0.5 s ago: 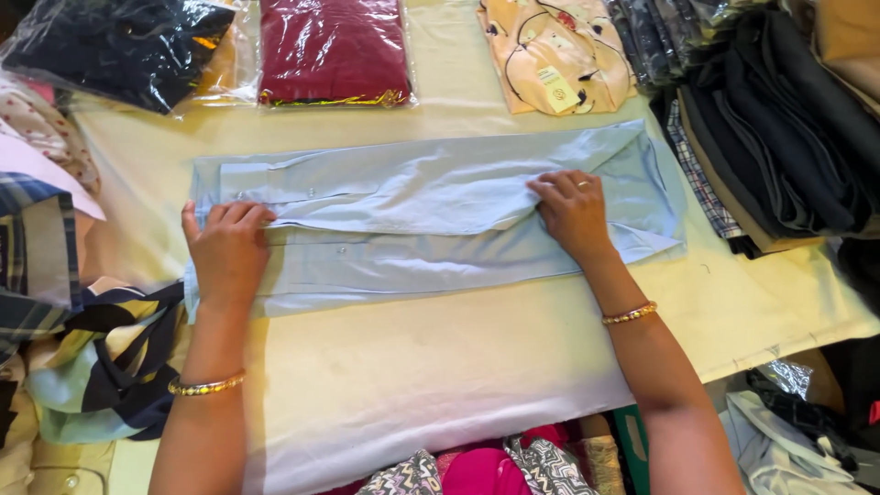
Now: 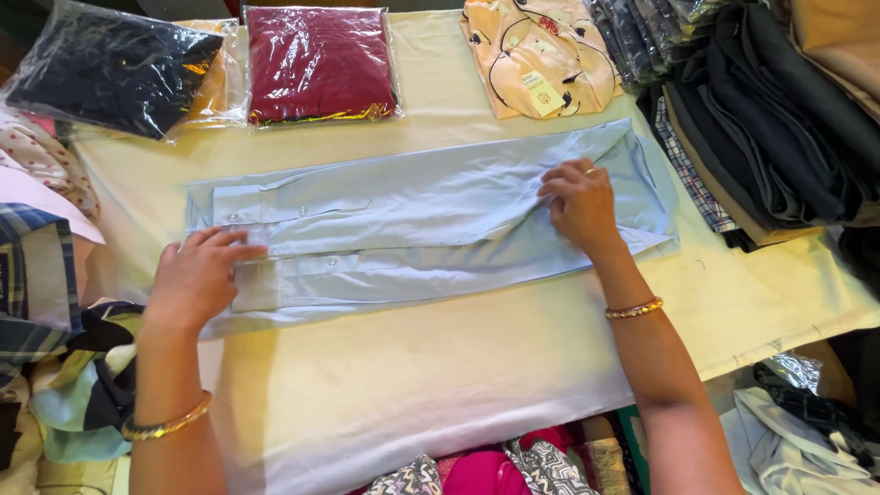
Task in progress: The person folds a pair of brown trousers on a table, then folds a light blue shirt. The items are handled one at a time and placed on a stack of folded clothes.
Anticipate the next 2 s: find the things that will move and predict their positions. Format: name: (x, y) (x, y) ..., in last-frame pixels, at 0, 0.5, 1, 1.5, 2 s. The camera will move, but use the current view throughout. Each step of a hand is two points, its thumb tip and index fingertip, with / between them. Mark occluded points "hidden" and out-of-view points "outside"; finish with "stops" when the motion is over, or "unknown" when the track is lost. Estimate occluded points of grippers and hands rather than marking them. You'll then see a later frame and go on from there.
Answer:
left hand: (227, 267)/(255, 244) (372, 214)/(358, 175) (354, 216)/(340, 182) (197, 251)/(163, 231) (226, 244)/(225, 231)
right hand: (556, 197)/(543, 197) (479, 192)/(488, 159) (554, 173)/(570, 144) (343, 268)/(326, 224) (279, 246)/(275, 213)

